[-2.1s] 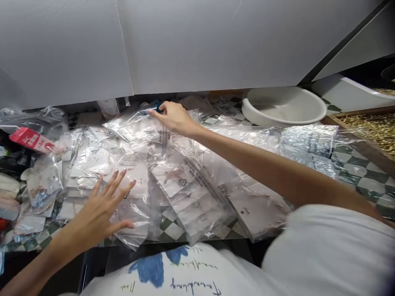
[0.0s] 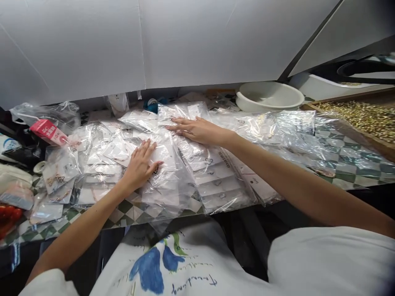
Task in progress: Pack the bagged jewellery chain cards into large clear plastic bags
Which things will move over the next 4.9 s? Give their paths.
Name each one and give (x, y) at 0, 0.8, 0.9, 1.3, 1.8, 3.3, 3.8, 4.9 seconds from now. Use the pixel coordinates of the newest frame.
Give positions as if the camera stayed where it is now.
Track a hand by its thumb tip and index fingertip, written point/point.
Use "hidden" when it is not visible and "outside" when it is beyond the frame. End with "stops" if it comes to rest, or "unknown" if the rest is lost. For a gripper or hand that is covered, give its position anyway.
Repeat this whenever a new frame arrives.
large clear bag of chain cards: (211, 173) (221, 174) (222, 175) (226, 177) stops
clear bag of chain cards: (162, 174) (173, 161) (173, 161) (172, 162) (174, 157) (183, 172) stops
bunch of bagged chain cards: (141, 125) (141, 125) (141, 125) (141, 125) (141, 125) (150, 120) (159, 119) (150, 133)
empty clear bag with recycling mark: (188, 119) (186, 125) (190, 125) (212, 123) stops
left hand: (165, 162)/(157, 143) (135, 152)/(126, 136) (144, 169)/(140, 141) (140, 169)/(139, 147) (132, 175)/(129, 146) (134, 146)/(124, 126) (123, 148)/(121, 147) unknown
right hand: (176, 132)/(167, 127) (185, 151)/(175, 141) unknown

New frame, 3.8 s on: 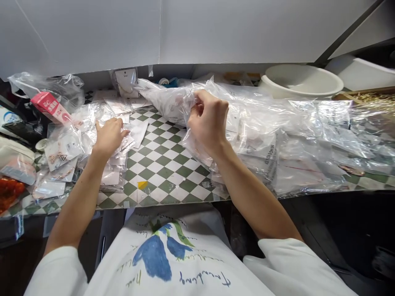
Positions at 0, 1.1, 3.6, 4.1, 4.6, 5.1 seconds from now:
bunch of bagged chain cards: (168, 100) (158, 115) (144, 118) (170, 109) (151, 111) (134, 113)
right hand: (197, 107)/(184, 99) (178, 103)/(174, 99) (184, 120)/(184, 97) (193, 98)/(198, 82) (190, 62)/(183, 61) (190, 135)/(189, 136)

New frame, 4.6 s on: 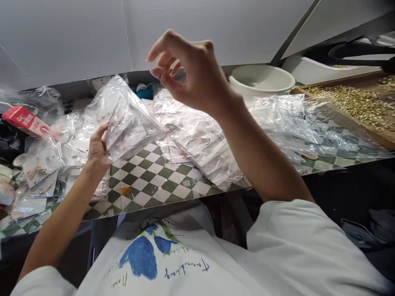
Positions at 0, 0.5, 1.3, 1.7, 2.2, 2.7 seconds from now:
bunch of bagged chain cards: (128, 120) (112, 123) (131, 136) (95, 123) (77, 111) (88, 119)
single bagged chain card: hidden (157, 130) (142, 118) (160, 93) hidden hidden
right hand: (149, 77)/(146, 76) (169, 139)/(168, 140) (121, 84)/(124, 73) (153, 77)/(157, 72) (140, 144)/(146, 136) (167, 130)/(165, 135)

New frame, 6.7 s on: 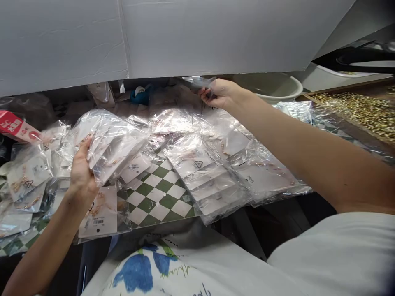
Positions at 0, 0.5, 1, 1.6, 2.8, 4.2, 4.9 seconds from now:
white foam board: (170, 39) (170, 39) (170, 39) (170, 39) (170, 39) (157, 37) (156, 35)
bunch of bagged chain cards: (111, 144) (120, 148) (111, 151) stops
stack of empty zip bags: hidden (205, 111) (198, 116) (189, 123) (183, 123) (174, 123) (174, 123)
left hand: (92, 137)/(97, 134) (102, 140)/(108, 137) (118, 127)/(109, 112) (158, 135)/(160, 117) (164, 73)/(158, 77) (54, 63)/(63, 92) (59, 62)/(68, 91)

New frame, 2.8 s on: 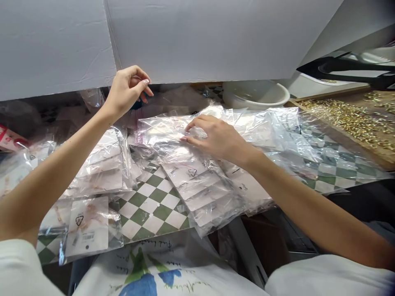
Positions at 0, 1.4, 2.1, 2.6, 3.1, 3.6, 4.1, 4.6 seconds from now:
white foam board: (164, 41) (146, 45) (147, 43) (147, 39) (149, 47) stops
stack of empty zip bags: (176, 132) (165, 134) (165, 134) (165, 134) (165, 134) (165, 134) (171, 139) (177, 132)
single large clear zip bag: hidden hidden hidden hidden hidden hidden (173, 128) (206, 135)
left hand: (155, 81)/(150, 85) (40, 70)/(52, 98) (47, 68)/(58, 97) (57, 89)/(60, 92) (89, 112)/(88, 117) (153, 178)/(149, 153) (168, 166)/(162, 140) (132, 161)/(152, 152)
right hand: (180, 138)/(186, 135) (235, 71)/(239, 82) (219, 66)/(227, 78) (210, 72)/(207, 76) (185, 114)/(195, 105) (167, 159)/(158, 137) (193, 124)/(197, 145) (224, 137)/(221, 134)

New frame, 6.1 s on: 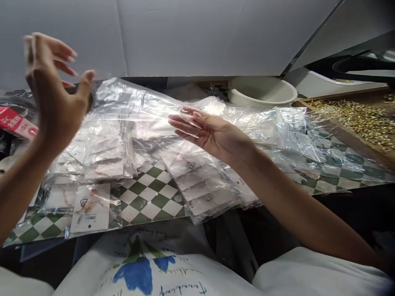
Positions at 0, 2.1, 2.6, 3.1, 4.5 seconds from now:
single large clear zip bag: (133, 100) hidden hidden (76, 140) (67, 144)
right hand: (190, 115)/(175, 110) (180, 132)/(169, 119) (185, 127)/(179, 104) (169, 155)/(160, 146) (137, 154)/(135, 151)

